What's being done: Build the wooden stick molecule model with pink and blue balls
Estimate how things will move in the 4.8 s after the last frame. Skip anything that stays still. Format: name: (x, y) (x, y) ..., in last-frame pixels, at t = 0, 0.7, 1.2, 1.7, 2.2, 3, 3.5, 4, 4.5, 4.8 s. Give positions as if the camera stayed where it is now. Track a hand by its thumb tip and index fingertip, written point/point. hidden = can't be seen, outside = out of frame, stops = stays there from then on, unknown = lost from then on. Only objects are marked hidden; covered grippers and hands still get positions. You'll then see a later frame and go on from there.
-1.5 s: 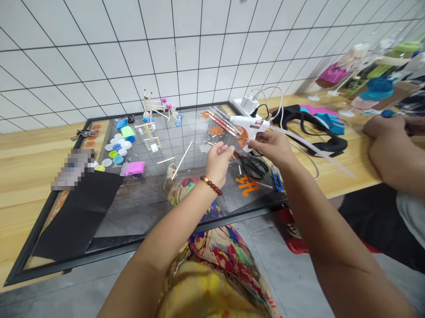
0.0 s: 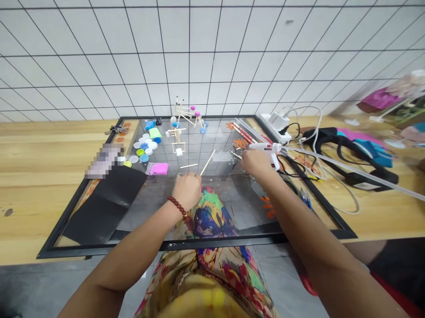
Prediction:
long wooden stick: (205, 167) (206, 188) (201, 189) (220, 180) (215, 163) (209, 197) (210, 198) stops
short wooden stick: (189, 166) (187, 166) (204, 170) (242, 156) (238, 157) (224, 167) (219, 170) (221, 172) (221, 172) (221, 177)
medium wooden stick: (236, 155) (233, 176) (230, 193) stops
left hand: (199, 182)/(197, 183) (202, 193)/(201, 188) (208, 171)/(209, 172) (208, 184)/(207, 188) (206, 171)/(209, 178) (219, 177)/(219, 184) (220, 178)/(223, 186) stops
right hand: (245, 159)/(245, 159) (197, 165)/(195, 165) (209, 175)/(209, 174) (235, 159)/(237, 160) (231, 158)/(232, 153) (215, 173)/(217, 176) (215, 172)/(212, 175) (216, 170)/(213, 171) (216, 169)/(213, 172) (219, 166)/(217, 170)

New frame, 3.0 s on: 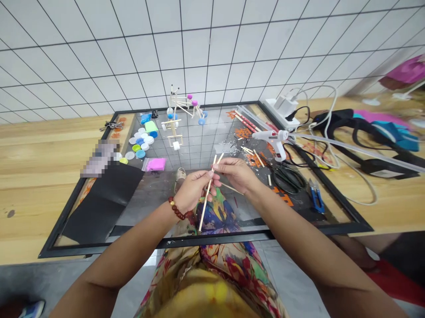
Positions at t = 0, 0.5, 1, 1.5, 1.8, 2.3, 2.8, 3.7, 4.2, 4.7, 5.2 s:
long wooden stick: (207, 193) (208, 194) (209, 196) (208, 196) (208, 197) (208, 190) (209, 182) (197, 161) (189, 165) (184, 172) (189, 185)
short wooden stick: (218, 162) (214, 166) (215, 167) (216, 167) (217, 173) (220, 170) (217, 167) (202, 159) (200, 164) (199, 167) (200, 167)
short wooden stick: hidden hidden hidden hidden hidden hidden hidden (248, 151) (228, 149) (214, 160) (211, 162)
left hand: (218, 171)/(218, 179) (219, 173)/(222, 181) (219, 175)/(223, 182) (220, 174)/(222, 183) (220, 174)/(223, 182) (222, 176)/(224, 180) (216, 175)/(219, 179) (199, 169)/(200, 173) (193, 170)/(194, 179) (195, 173)/(189, 183) (192, 159)/(196, 162)
right hand: (213, 167)/(215, 170) (213, 166)/(211, 169) (214, 164)/(211, 165) (214, 163)/(211, 166) (216, 160)/(215, 164) (221, 155)/(219, 160) (223, 154)/(218, 158) (256, 151)/(254, 154) (230, 153)/(231, 158) (223, 164)/(218, 160) (222, 167)/(216, 164)

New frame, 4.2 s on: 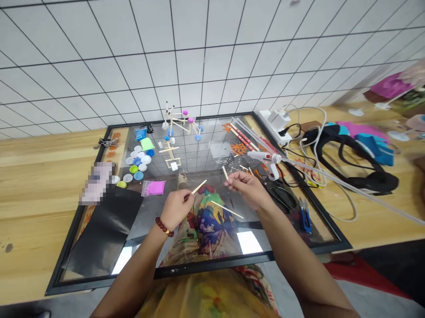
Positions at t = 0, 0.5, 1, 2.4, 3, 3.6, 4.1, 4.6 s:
long wooden stick: (189, 195) (185, 202) (191, 219) (191, 219) (191, 219) (186, 218) (197, 196) (194, 198)
short wooden stick: (199, 186) (198, 189) (198, 189) (199, 189) (202, 178) (199, 181) stops
short wooden stick: (226, 175) (212, 182) (209, 183) (210, 185) (216, 183) (216, 183) (216, 179) (225, 189)
left hand: (192, 196)/(194, 203) (195, 199)/(189, 207) (191, 184)/(195, 185) (196, 190)/(195, 194) (205, 192)/(208, 192) (198, 217)/(196, 219) (208, 182)/(211, 177) (207, 180)/(208, 179)
right hand: (228, 180)/(228, 182) (221, 186)/(216, 182) (220, 189)/(214, 185) (216, 186)/(216, 188) (221, 185)/(222, 186) (221, 184)/(221, 185) (218, 183)/(219, 185) (225, 183)/(226, 185)

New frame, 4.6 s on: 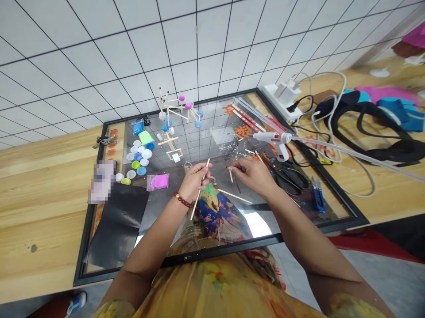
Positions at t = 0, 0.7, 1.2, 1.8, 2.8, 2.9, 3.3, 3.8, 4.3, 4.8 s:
long wooden stick: (200, 189) (182, 213) (171, 207) (172, 206) (174, 215) (174, 215) (173, 216) (180, 221) (185, 225) (188, 228)
short wooden stick: (231, 175) (213, 166) (185, 153) (184, 153) (192, 182) (192, 182) (191, 183) (196, 187) stops
left hand: (211, 169)/(213, 167) (200, 184)/(200, 183) (184, 179)/(185, 178) (184, 180)/(185, 178) (193, 183)/(196, 185) (193, 183)/(196, 186) (194, 184)/(196, 187) (199, 186)/(203, 190) (198, 187)/(202, 192) (202, 191)/(203, 193)
right hand: (230, 169)/(232, 171) (211, 168)/(215, 170) (184, 153)/(190, 151) (182, 155)/(186, 153) (192, 179)/(191, 174) (192, 180)/(190, 175) (191, 181)/(190, 177) (194, 179)/(198, 181) (194, 176)/(198, 178) (196, 179)/(201, 180)

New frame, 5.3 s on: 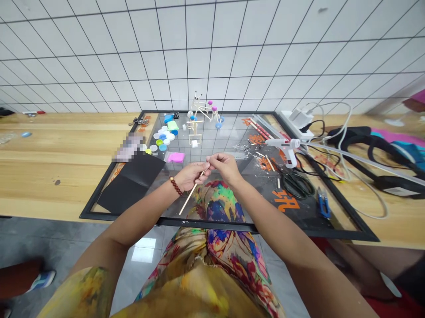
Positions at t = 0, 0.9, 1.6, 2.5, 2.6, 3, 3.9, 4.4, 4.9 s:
black scissors: (293, 181) (293, 181) (293, 181) (293, 181) (293, 181) (293, 181) (293, 181) (292, 175) (248, 169)
long wooden stick: (195, 187) (194, 188) (197, 189) (200, 189) (199, 190) (200, 186) (200, 184) (202, 189) (202, 191)
short wooden stick: (207, 166) (208, 165) (209, 164) (210, 165) (210, 166) (211, 161) (209, 160) (217, 166) (220, 169)
left hand: (214, 163)/(212, 168) (213, 163)/(214, 168) (214, 162)/(214, 168) (215, 164)/(215, 167) (215, 164)/(215, 167) (215, 164)/(215, 166) (214, 166)/(213, 169) (222, 173)/(219, 176) (223, 174)/(220, 180)
right hand: (206, 156)/(210, 163) (207, 157)/(210, 163) (207, 157)/(209, 160) (208, 156)/(211, 162) (207, 156)/(212, 162) (215, 149)/(211, 160) (228, 158)/(226, 160) (297, 183)/(295, 182) (245, 178)/(252, 173)

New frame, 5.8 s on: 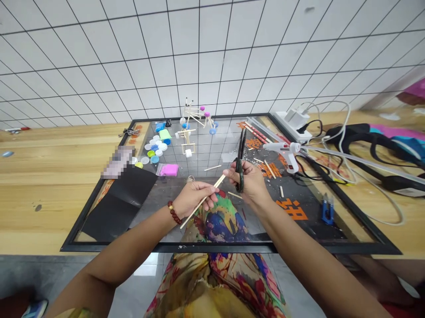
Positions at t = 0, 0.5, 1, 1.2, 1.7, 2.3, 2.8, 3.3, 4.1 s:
black scissors: (240, 163) (237, 166) (240, 165) (239, 165) (242, 165) (242, 165) (242, 165) (244, 165) (225, 181)
long wooden stick: (202, 202) (197, 195) (201, 202) (201, 203) (203, 203) (203, 200) (204, 198) (205, 198) (193, 183)
short wooden stick: (220, 181) (213, 172) (219, 181) (218, 183) (220, 183) (219, 182) (219, 182) (219, 182) (203, 164)
left hand: (221, 188)/(219, 193) (214, 182)/(212, 185) (219, 189)/(217, 194) (219, 190)/(217, 195) (218, 192)/(220, 195) (213, 192)/(217, 198) (215, 192)/(217, 198) (214, 192)/(219, 196) (201, 173)/(206, 179)
right hand: (223, 172)/(233, 167) (221, 173)/(229, 168) (222, 174)/(230, 169) (222, 175)/(230, 169) (223, 174)/(235, 168) (223, 174)/(235, 169) (222, 174)/(235, 169) (223, 170)/(236, 170) (215, 188)/(225, 177)

